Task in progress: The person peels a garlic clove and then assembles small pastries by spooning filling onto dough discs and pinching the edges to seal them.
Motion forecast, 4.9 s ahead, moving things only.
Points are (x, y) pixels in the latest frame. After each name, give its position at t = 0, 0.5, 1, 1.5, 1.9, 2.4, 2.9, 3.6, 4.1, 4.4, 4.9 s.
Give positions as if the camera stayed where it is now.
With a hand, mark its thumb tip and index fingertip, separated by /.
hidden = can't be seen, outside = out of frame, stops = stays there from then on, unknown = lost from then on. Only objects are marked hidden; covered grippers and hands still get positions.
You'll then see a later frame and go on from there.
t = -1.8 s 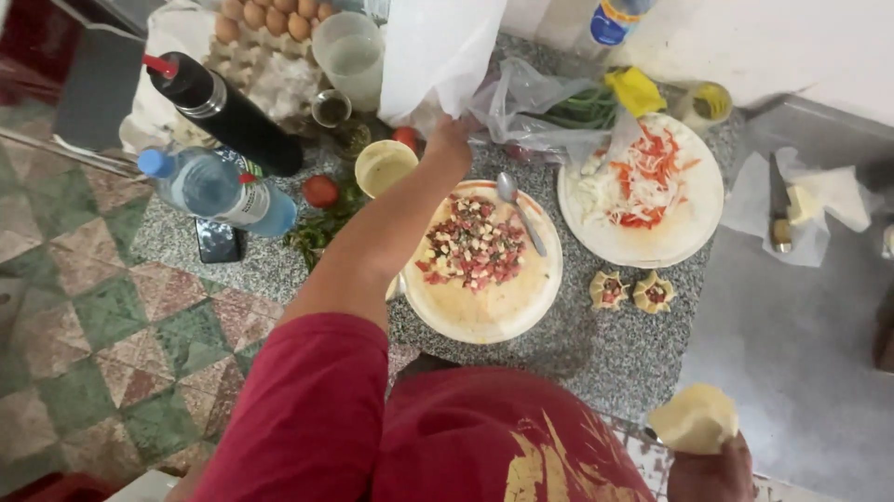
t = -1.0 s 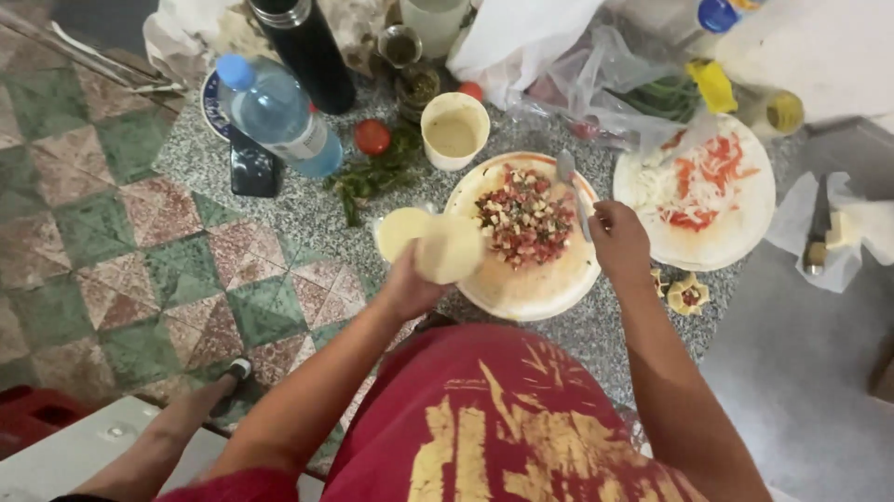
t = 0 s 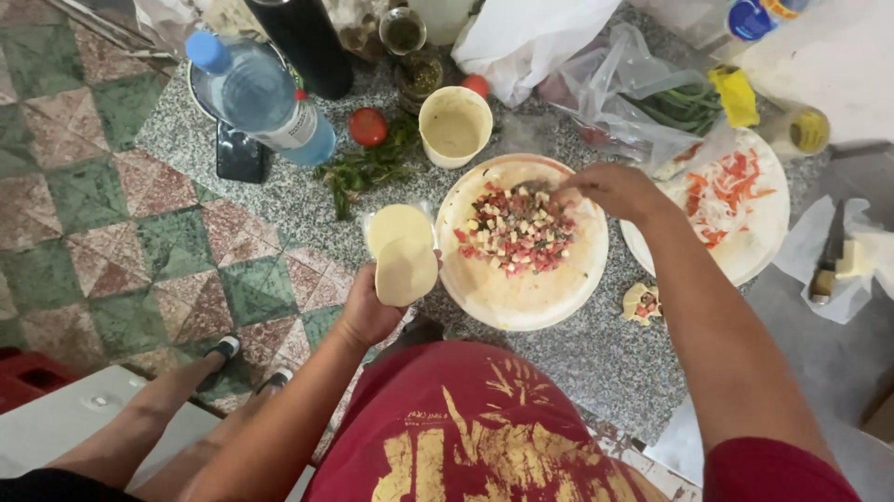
round dough disc: (407, 271) (451, 210) (415, 244) (399, 255) (433, 230) (417, 258) (413, 248) (408, 261) (421, 246) (417, 253) (443, 233)
metal spoon: (549, 188) (554, 208) (554, 209) (554, 209) (554, 209) (554, 209) (554, 209) (560, 206) (557, 181) (542, 196) (564, 226)
left hand: (394, 260)/(422, 245) (419, 180)/(457, 184) (389, 220)/(420, 224) (364, 234)/(398, 232) (403, 208)/(437, 213) (390, 232)/(421, 239) (384, 226)/(417, 229) (380, 241)/(413, 244) (393, 221)/(422, 227) (390, 226)/(419, 230) (408, 212)/(439, 215)
right hand: (580, 191)/(559, 189) (574, 216)/(562, 206) (505, 158)/(513, 140) (542, 142)/(551, 99) (584, 195)/(581, 183) (521, 147)/(522, 145) (568, 203)/(570, 197) (581, 213)/(587, 198) (602, 202)/(579, 189) (578, 199)/(566, 196) (595, 237)/(586, 230)

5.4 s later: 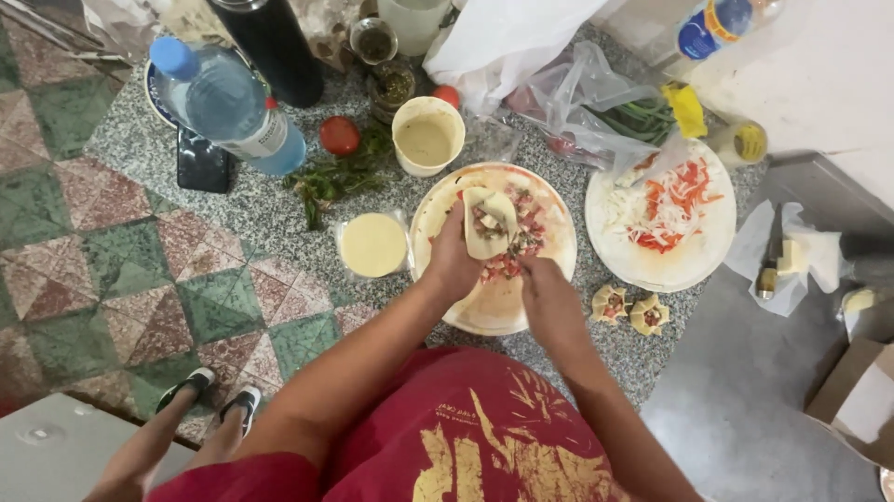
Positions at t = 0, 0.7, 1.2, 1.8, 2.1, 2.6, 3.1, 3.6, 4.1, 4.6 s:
round dough disc: (489, 223) (458, 232) (417, 250) (418, 243) (423, 242) (464, 233) (480, 224) (438, 233) (429, 238) (430, 238)
metal spoon: (508, 245) (549, 227) (531, 204) (531, 222) (541, 222) (509, 230) (503, 229) (540, 235) (531, 229) (523, 239)
left hand: (458, 199)/(486, 198) (421, 207)/(457, 205) (382, 223)/(420, 217) (383, 221)/(418, 214) (390, 220)/(423, 215) (429, 208)/(465, 211) (440, 206)/(470, 206) (415, 203)/(447, 204) (405, 211)/(439, 210) (405, 212)/(436, 212)
right hand: (524, 277)/(519, 261) (564, 254)/(556, 235) (553, 215)/(540, 208) (551, 230)/(544, 223) (565, 229)/(555, 218) (528, 262)/(516, 241) (519, 268)/(507, 246) (563, 264)/(552, 248) (553, 248)/(541, 240) (554, 253)/(548, 243)

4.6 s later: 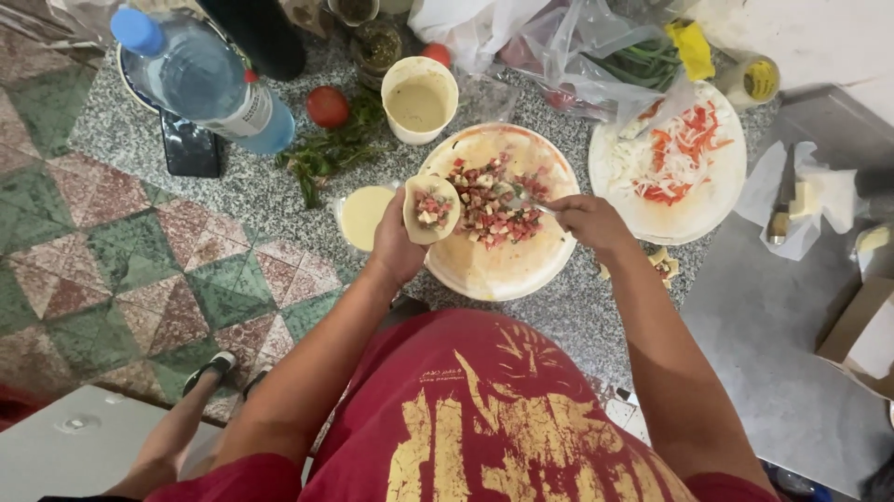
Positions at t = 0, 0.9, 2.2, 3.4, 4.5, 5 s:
round dough disc: (432, 208) (470, 195) (500, 236) (598, 326) (604, 334) (597, 325)
metal spoon: (528, 202) (502, 203) (560, 210) (567, 220) stops
left hand: (403, 183)/(436, 181) (441, 166)/(478, 168) (484, 201)/(517, 218) (574, 320)/(592, 314) (586, 330)/(587, 317) (580, 322)/(576, 321)
right hand: (561, 214)/(553, 205) (531, 242)/(517, 224) (566, 241)/(561, 233) (619, 339)/(615, 324) (625, 334)/(628, 318) (612, 341)/(614, 333)

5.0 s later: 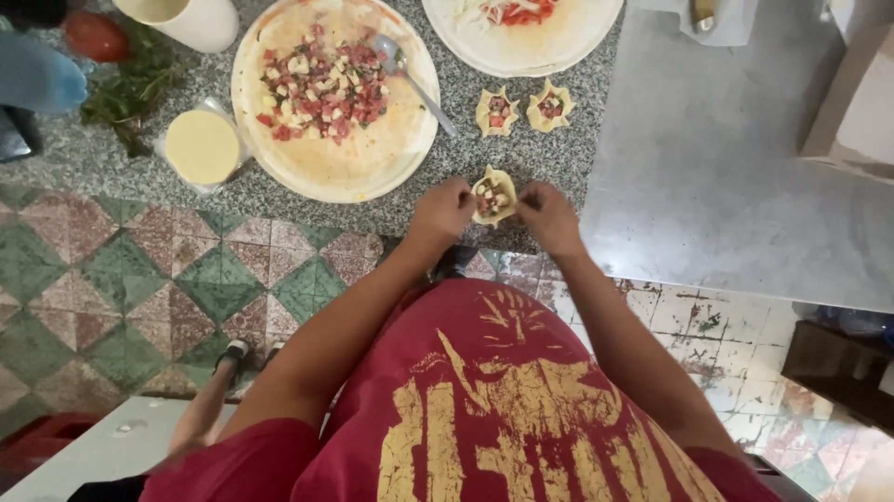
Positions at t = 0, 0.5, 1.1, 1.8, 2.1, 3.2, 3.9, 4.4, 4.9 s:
round dough disc: (493, 197) (491, 197) (494, 205) (484, 208) (477, 210) (482, 203) (476, 203) (531, 171) (533, 153)
left hand: (471, 198)/(469, 200) (469, 206)/(475, 200) (475, 197)/(477, 197) (469, 234)/(475, 224) (466, 211)/(468, 207) (462, 221)/(469, 205) (465, 203)/(462, 191) (519, 169)/(519, 156) (520, 151)/(520, 139)
right hand: (511, 209)/(517, 201) (513, 205)/(506, 195) (510, 221)/(525, 211) (505, 199)/(492, 195) (493, 216)/(493, 208) (512, 211)/(507, 203) (489, 206)/(492, 196) (540, 172)/(552, 165) (544, 158)/(550, 149)

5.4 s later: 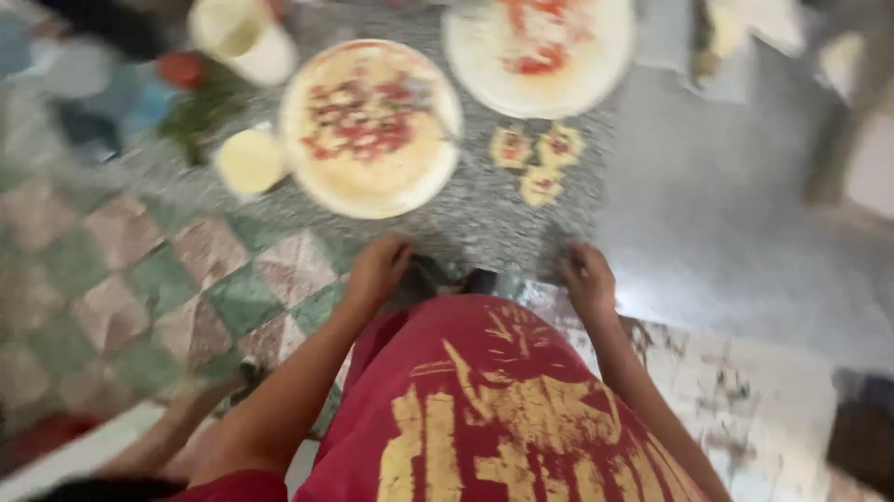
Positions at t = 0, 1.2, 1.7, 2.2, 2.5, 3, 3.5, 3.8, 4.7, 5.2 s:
round dough disc: hidden (245, 156) (208, 146) (332, 157) (476, 139) (531, 216) (529, 222) (523, 217) (498, 206) (393, 174)
left hand: (411, 247)/(411, 239) (222, 148)/(231, 149) (218, 158)/(230, 158) (311, 163)/(326, 160) (304, 44)/(310, 41) (346, 10)/(350, 1) (338, 27)/(360, 3) (326, 12)/outside (342, 50)/(358, 55) (390, 103)/(417, 112)
right hand: (563, 262)/(571, 247) (341, 245)/(348, 231) (243, 147)/(249, 132) (344, 170)/(351, 149) (482, 157)/(497, 133) (541, 228)/(550, 215) (544, 230)/(551, 211) (536, 227)/(545, 206) (513, 215)/(518, 196) (411, 187)/(416, 155)

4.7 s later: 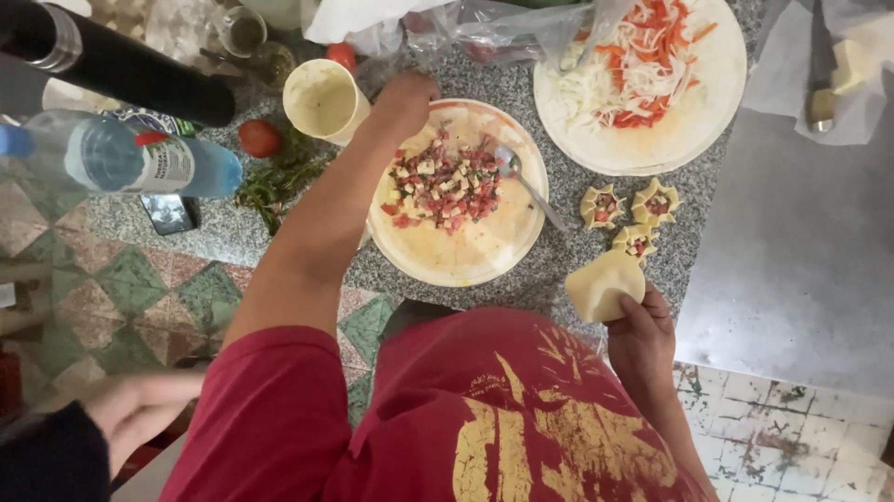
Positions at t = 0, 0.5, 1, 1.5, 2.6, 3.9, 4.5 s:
round dough disc: (605, 284) (505, 271) (373, 262) (309, 273) (416, 199) (382, 211) (398, 207)
metal spoon: (528, 185) (528, 185) (523, 177) (548, 168) (467, 196) (513, 169) (458, 202)
left hand: (417, 103)/(433, 107) (499, 195)/(525, 198) (350, 231)/(392, 233) (287, 235)/(332, 235) (379, 182)/(408, 182) (349, 180)/(386, 175) (363, 182)/(403, 178)
right hand: (625, 298)/(627, 273) (527, 287)/(529, 250) (527, 210)/(533, 187) (555, 199)/(551, 182) (479, 226)/(478, 203) (527, 186)/(523, 179) (470, 230)/(462, 211)

